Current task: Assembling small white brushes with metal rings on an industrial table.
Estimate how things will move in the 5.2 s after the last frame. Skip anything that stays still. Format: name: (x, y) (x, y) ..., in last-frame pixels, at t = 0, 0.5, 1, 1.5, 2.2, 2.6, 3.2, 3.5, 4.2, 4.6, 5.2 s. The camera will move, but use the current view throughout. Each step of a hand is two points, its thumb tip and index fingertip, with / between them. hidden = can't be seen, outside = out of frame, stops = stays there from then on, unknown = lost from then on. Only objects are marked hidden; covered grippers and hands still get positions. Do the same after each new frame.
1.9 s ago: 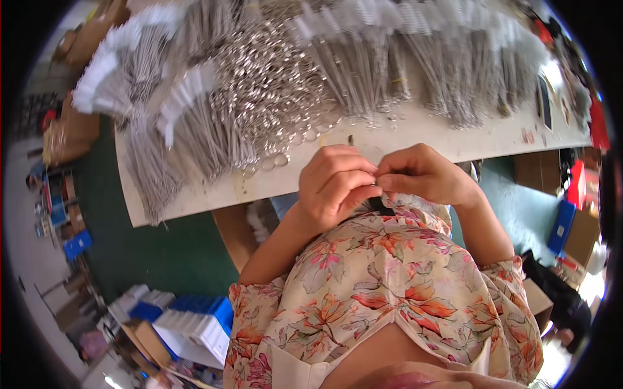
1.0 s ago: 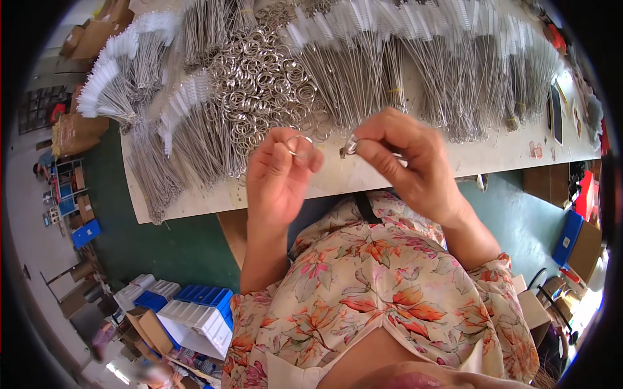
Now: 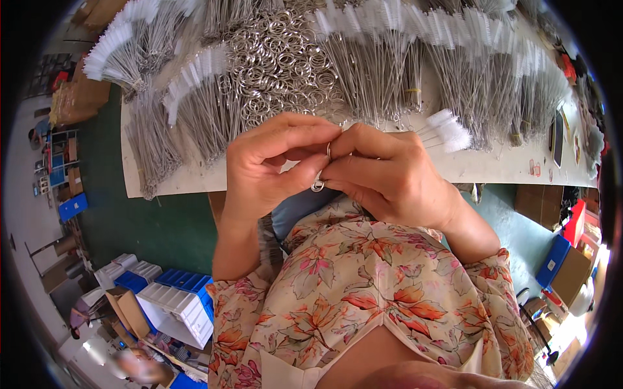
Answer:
metal split ring: (328, 152) (318, 117) (307, 117) (318, 166) stops
bunch of white wire brushes: (414, 138) (321, 124) (313, 135) (396, 149) stops
left hand: (319, 159)/(331, 130) (311, 134)/(309, 98) (293, 122)/(306, 100) (130, 153)/(131, 146) (141, 210)/(139, 210) (140, 168)/(131, 183) (149, 123)/(141, 128) (145, 124)/(139, 125) (130, 155)/(133, 163) (113, 95)/(120, 91) (189, 104)/(189, 108)
right hand: (346, 182)/(342, 176) (333, 123)/(322, 128) (327, 139)/(318, 133) (346, 170)/(333, 164) (336, 162)/(328, 159) stops

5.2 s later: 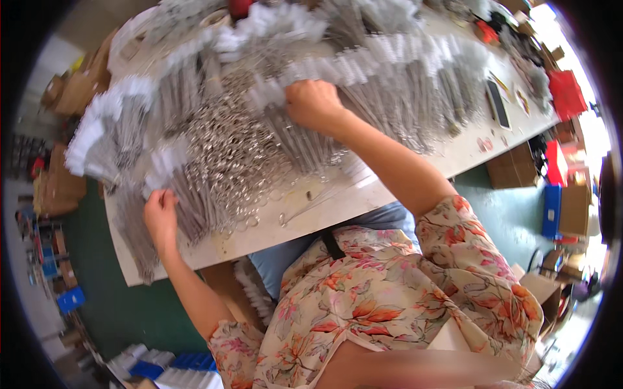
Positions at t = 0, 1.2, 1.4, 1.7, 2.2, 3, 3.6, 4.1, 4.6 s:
bunch of white wire brushes: (333, 190) (333, 190) (333, 190) (333, 190) (333, 190) (333, 190) (324, 189) (302, 221) (320, 225)
bunch of white wire brushes: hidden (500, 56) (487, 65) (510, 39) (273, 191) (328, 210) (379, 188) (339, 222) (314, 202)
left hand: (167, 192)/(168, 195) (174, 209)/(180, 198) (179, 209)/(187, 199) (206, 187)/(219, 175) (299, 143)/(292, 133) (330, 217)/(320, 201) (278, 216)/(273, 218) (283, 221)/(287, 209) (291, 224)/(280, 198)
right hand: (294, 100)/(296, 100) (493, 64)/(493, 67) (479, 73)/(481, 78) (505, 37)/(491, 40) (362, 116)/(346, 108) (332, 207)/(332, 217) (331, 211)/(329, 207) (321, 232)/(317, 228) (319, 205)/(312, 207)

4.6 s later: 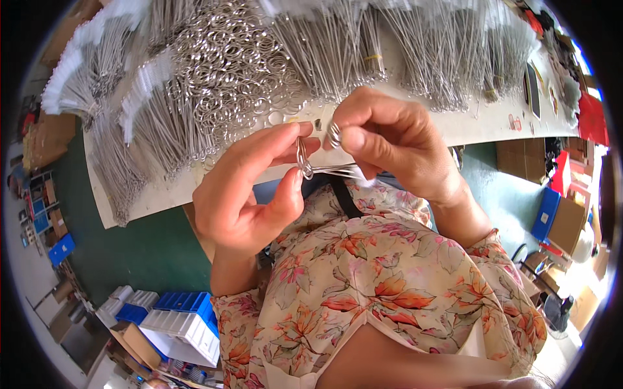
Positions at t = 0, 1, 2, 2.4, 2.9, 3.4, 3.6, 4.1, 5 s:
metal split ring: (302, 154) (294, 133) (157, 242) hidden hidden hidden hidden hidden hidden
bunch of white wire brushes: (339, 171) (317, 163) (188, 266) (197, 273) (218, 195) hidden hidden hidden hidden
bunch of white wire brushes: (337, 136) (323, 133) (192, 262) (199, 271) (219, 194) hidden hidden hidden hidden
left hand: (296, 164)/(286, 122) (294, 127)/(298, 119) (136, 260)/(141, 245) (199, 239)/(200, 240) (243, 176)/(243, 171) (193, 237)/(190, 234) (87, 211)/(84, 206) (99, 61)/(94, 63) (155, 21)/(154, 26)
right hand: (345, 142)/(331, 143) (334, 136)/(326, 132) (253, 183)/(249, 173) (260, 192)/(256, 195) (268, 188)/(263, 191) (262, 203)/(256, 200) (284, 177)/(278, 174) (348, 117)/(339, 111) outside

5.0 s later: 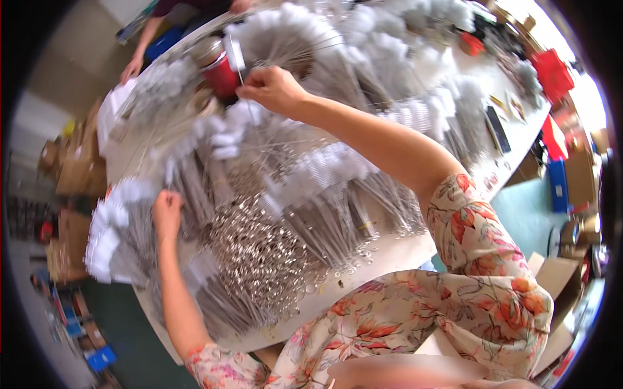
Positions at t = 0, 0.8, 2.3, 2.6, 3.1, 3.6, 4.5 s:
bunch of white wire brushes: (239, 74) (387, 39) (290, 170) (280, 315) (316, 287) (336, 297) (397, 241)
left hand: (175, 195)/(176, 199) (160, 235)/(163, 232) (287, 226)/(280, 210) (274, 262)/(260, 263) (310, 324)/(236, 268) (331, 306)/(315, 296) (275, 230)/(268, 232)
right hand: (241, 93)/(248, 91) (388, 47)/(396, 49) (280, 193)/(273, 208) (309, 221)/(297, 215) (323, 286)/(317, 286) (341, 299)/(342, 300) (342, 266)/(343, 261)

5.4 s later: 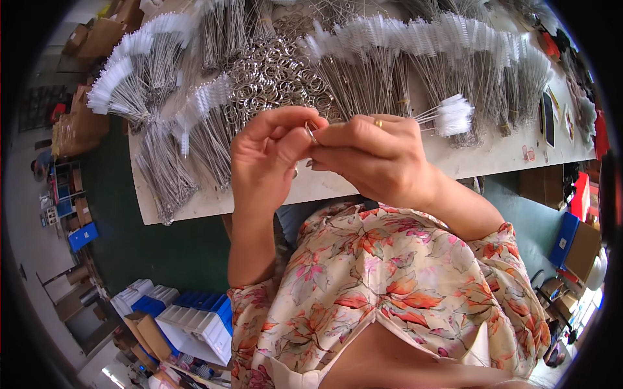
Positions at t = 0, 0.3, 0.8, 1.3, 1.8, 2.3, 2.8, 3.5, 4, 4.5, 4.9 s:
bunch of white wire brushes: (419, 123) (405, 121) (303, 153) (386, 167) (385, 160) stops
metal split ring: (311, 133) (299, 146) (301, 142) (315, 166) (327, 184) stops
bunch of white wire brushes: hidden hidden hidden hidden hidden hidden (385, 17) (518, 65) (546, 76) (530, 45) (320, 108)
left hand: (294, 128)/(304, 108) (297, 158)/(294, 125) (294, 153)/(290, 125) (279, 154)/(282, 136) (161, 181)/(163, 192) (121, 151)/(125, 145) (207, 122)/(201, 127) (185, 141)/(188, 142) (188, 121)/(196, 113) (264, 103)/(275, 92) (349, 81)/(350, 75)
right hand: (336, 164)/(322, 154) (327, 181)/(318, 168) (310, 145)/(311, 148) (325, 170)/(320, 165) (351, 178)/(341, 176) (367, 65)/(374, 59) (387, 51)/(384, 45) (520, 73)/(523, 75) (543, 78)/(544, 82) (544, 35)/(531, 29) (385, 88)/(368, 56)

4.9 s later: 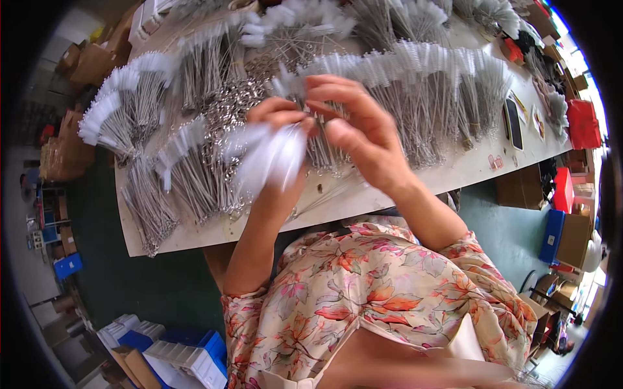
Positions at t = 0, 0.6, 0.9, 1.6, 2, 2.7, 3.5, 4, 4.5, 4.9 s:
bunch of white wire brushes: (331, 194) hidden hidden (338, 180) (290, 210) (288, 194) (276, 189) (247, 203) (197, 309) (250, 282)
metal split ring: (294, 212) hidden hidden (286, 201) (285, 209) (287, 181) (275, 181) (255, 180) (189, 282) hidden
bunch of white wire brushes: (277, 146) (278, 180) (303, 195) (366, 183) (306, 220) (292, 189) (285, 179) (257, 197) (198, 305) (252, 281)
left hand: (301, 121)/(301, 115) (319, 205)/(280, 105) (304, 205)/(294, 187) (286, 204)/(282, 205) (276, 209)/(281, 196) (277, 184)/(276, 156) (261, 172)/(267, 165) (229, 179)/(246, 174) (176, 282)/(182, 278) (268, 253)/(270, 251)
right hand: (329, 124)/(316, 98) (292, 181)/(285, 179) (307, 195)/(307, 202) (310, 214)/(308, 209) (308, 221)/(307, 218) (302, 188)/(299, 186) (294, 177)/(289, 177) (272, 201)/(269, 193) (273, 223)/(272, 218) (275, 222)/(273, 221)

